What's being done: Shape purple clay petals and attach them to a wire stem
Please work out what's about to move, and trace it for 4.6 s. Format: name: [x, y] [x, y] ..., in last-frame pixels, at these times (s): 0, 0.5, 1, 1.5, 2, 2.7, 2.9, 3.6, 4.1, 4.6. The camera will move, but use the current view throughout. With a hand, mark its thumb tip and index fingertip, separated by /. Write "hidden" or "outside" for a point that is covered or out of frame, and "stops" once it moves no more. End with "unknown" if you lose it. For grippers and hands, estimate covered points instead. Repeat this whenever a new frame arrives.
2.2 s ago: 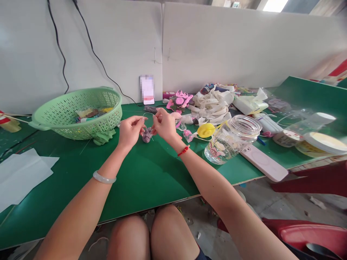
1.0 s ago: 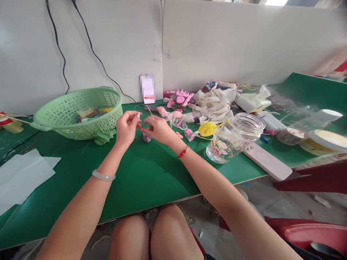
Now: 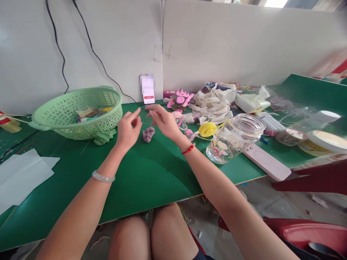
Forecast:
thin silver wire: [146, 123] [150, 125] [153, 117] [150, 118] [141, 114] [151, 132] [150, 130] [152, 139] [148, 133] [152, 134]
left hand: [138, 118]/[142, 109] [140, 117]/[145, 111] [154, 122]/[147, 108] [151, 116]/[156, 122] [135, 109]/[140, 111] [147, 132]/[143, 119] [146, 131]/[142, 119] [150, 140]/[144, 121] [145, 142]/[147, 131] [147, 144]/[152, 134]
right hand: [150, 113]/[145, 110] [150, 112]/[152, 112] [164, 96]/[158, 114] [161, 102]/[152, 113] [139, 116]/[144, 117] [159, 119]/[156, 131] [160, 113]/[154, 125] [162, 125]/[157, 130] [154, 133]/[149, 142] [150, 130]/[152, 144]

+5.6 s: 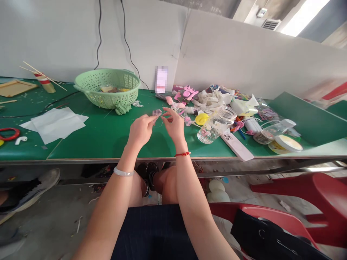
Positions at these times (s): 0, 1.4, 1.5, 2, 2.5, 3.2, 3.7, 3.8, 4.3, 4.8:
thin silver wire: [160, 118] [164, 122] [164, 121] [165, 119] [165, 117] [167, 115] [167, 115] [167, 114] [168, 112] [164, 110]
left hand: [153, 121]/[158, 117] [161, 120]/[166, 117] [160, 120]/[165, 117] [161, 116]/[166, 115] [165, 116]/[165, 116] [169, 113]/[166, 118] [169, 117]/[170, 116] [169, 118]/[170, 116] [171, 116]/[169, 114] [167, 108]/[168, 112]
right hand: [163, 118]/[161, 108] [167, 118]/[165, 112] [167, 118]/[163, 112] [168, 115]/[165, 118] [167, 115]/[165, 116] [167, 113]/[164, 119] [169, 114]/[165, 117] [169, 114]/[165, 117] [167, 113]/[165, 118] [167, 112]/[166, 120]

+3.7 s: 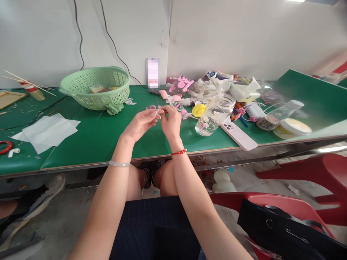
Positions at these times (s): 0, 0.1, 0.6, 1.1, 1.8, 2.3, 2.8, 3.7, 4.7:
thin silver wire: [159, 110] [158, 110] [159, 108] [155, 106] [157, 106] [157, 102] [154, 106] [157, 111] [156, 109]
left hand: [159, 113]/[161, 112] [159, 114]/[161, 112] [161, 112]/[159, 109] [156, 103]/[159, 107] [158, 103]/[153, 114] [153, 100]/[151, 110] [150, 103]/[151, 108] [158, 110]/[157, 114] [156, 105]/[154, 113]
right hand: [162, 110]/[158, 113] [161, 110]/[158, 113] [159, 109]/[158, 115] [159, 108]/[159, 116] [159, 108]/[159, 117] [161, 104]/[159, 113] [163, 102]/[159, 105] [160, 110]/[155, 109] [160, 111]/[155, 110]

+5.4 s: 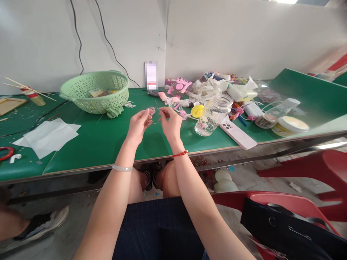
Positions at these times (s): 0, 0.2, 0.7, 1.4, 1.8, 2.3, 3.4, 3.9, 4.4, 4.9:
thin silver wire: [156, 114] [155, 115] [157, 115] [157, 115] [156, 119] [156, 119] [154, 121] [155, 121] [154, 121] [157, 119]
left hand: [153, 107]/[152, 114] [153, 107]/[152, 114] [157, 110]/[155, 116] [157, 113]/[156, 116] [157, 111]/[155, 115] [154, 111]/[154, 116] [151, 113]/[154, 118] [151, 114]/[156, 119] [150, 115]/[155, 120] [153, 113]/[157, 118]
right hand: [161, 112]/[157, 111] [160, 111]/[156, 111] [161, 105]/[161, 117] [159, 106]/[159, 115] [159, 105]/[159, 114] [158, 106]/[159, 114] [163, 119]/[154, 113] [159, 114]/[153, 115] [156, 116]/[152, 117] [158, 112]/[159, 117]

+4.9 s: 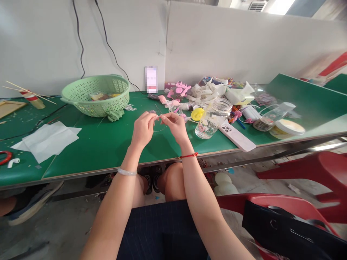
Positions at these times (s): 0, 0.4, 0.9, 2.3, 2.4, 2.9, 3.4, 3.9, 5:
left hand: [154, 116]/[159, 121] [154, 116]/[158, 120] [156, 116]/[159, 122] [152, 115]/[157, 119] [152, 115]/[157, 120] [152, 115]/[157, 121] [158, 114]/[158, 121] [158, 114]/[159, 123] [165, 115]/[160, 126]
right hand: [160, 115]/[160, 120] [162, 112]/[161, 119] [162, 111]/[162, 117] [159, 113]/[157, 114] [159, 113]/[157, 115] [160, 114]/[157, 118] [158, 111]/[160, 117] [160, 110]/[164, 121] [165, 105]/[171, 121]

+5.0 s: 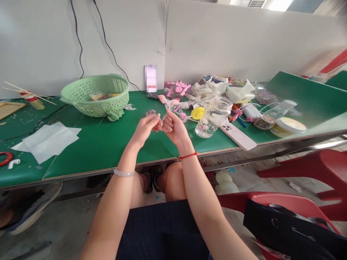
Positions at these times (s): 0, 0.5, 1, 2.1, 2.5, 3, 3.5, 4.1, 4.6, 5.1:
left hand: [164, 114]/[160, 125] [168, 118]/[161, 126] [163, 121]/[159, 128] [163, 118]/[157, 127] [165, 116]/[161, 126] [163, 118]/[160, 130] [168, 120]/[163, 127] [167, 122]/[165, 127] [168, 120]/[164, 123] [161, 122]/[160, 128]
right hand: [165, 104]/[171, 120] [164, 105]/[172, 121] [167, 106]/[175, 121] [165, 106]/[175, 121] [164, 105]/[174, 121] [161, 108]/[170, 122] [162, 106]/[171, 121] [162, 108]/[171, 121] [163, 105]/[172, 121] [160, 110]/[167, 123]

